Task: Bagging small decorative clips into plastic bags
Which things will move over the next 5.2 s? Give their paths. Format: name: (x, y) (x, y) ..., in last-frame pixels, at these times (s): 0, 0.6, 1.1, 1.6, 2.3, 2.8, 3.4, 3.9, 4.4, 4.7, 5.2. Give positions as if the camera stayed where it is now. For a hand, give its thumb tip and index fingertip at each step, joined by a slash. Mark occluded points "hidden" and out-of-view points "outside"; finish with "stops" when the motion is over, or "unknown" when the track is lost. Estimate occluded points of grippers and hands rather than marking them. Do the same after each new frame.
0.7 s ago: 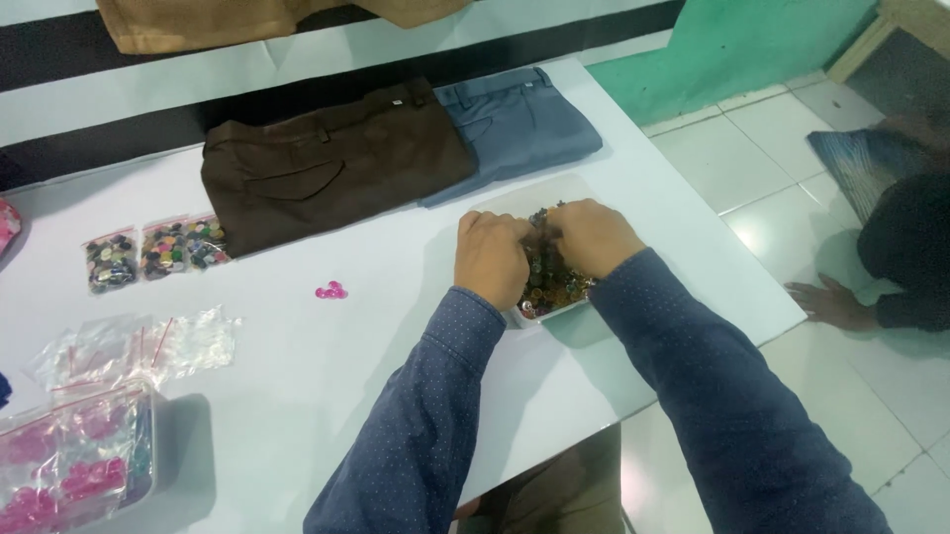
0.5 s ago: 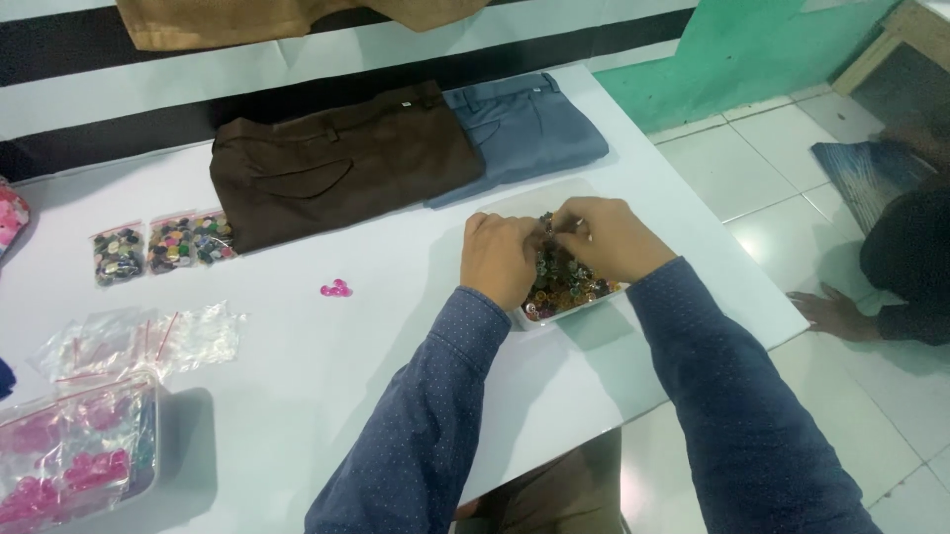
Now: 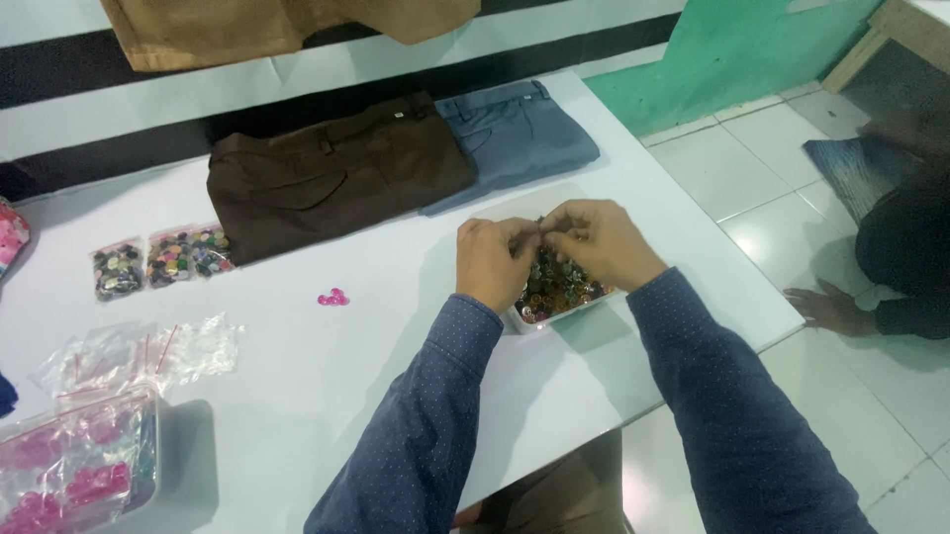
small pink clip: hidden hidden hidden (549, 232) (544, 224) (431, 271) (342, 310) stops
small pink clip: hidden hidden hidden hidden (532, 225) (405, 277) (336, 311) stops
left hand: (532, 241)/(539, 232) (533, 241)/(539, 232) (527, 247)/(535, 239) (535, 244)/(543, 235) (526, 242)/(533, 228) (399, 290)/(400, 279) (326, 329)/(326, 319) (327, 332)/(324, 316) (316, 327)/(322, 302) stops
right hand: (551, 240)/(541, 228) (571, 242)/(550, 238) (559, 244)/(539, 236) (560, 234)/(542, 226) (549, 228)/(532, 228) (429, 288)/(419, 278) (339, 322)/(331, 314) (338, 319)/(326, 308) (345, 304)/(334, 300) (342, 299)/(332, 292) (346, 298)/(332, 290)

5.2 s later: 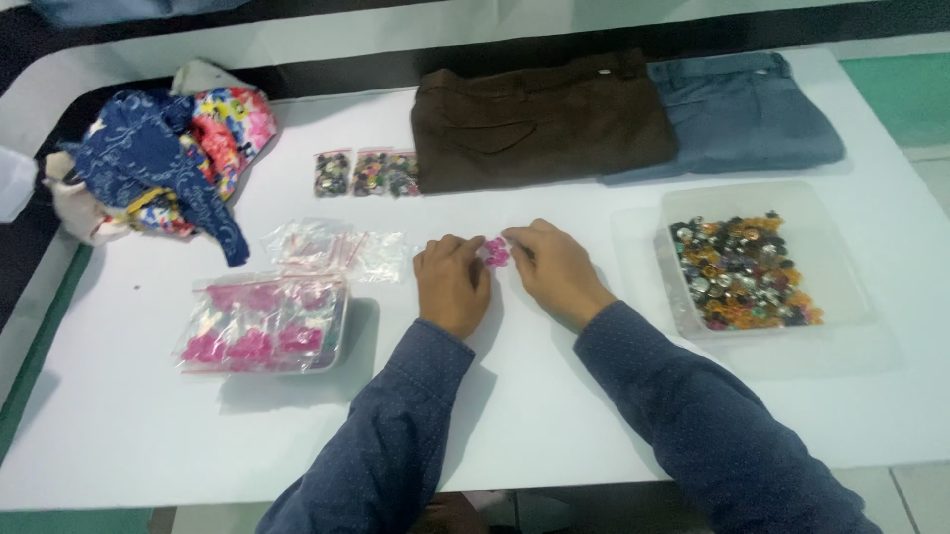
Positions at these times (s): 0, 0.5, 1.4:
left hand: (479, 267)/(482, 245) (501, 278)/(517, 256) (705, 305)/(692, 299)
right hand: (517, 248)/(503, 236) (561, 286)/(549, 265) (754, 273)/(766, 319)

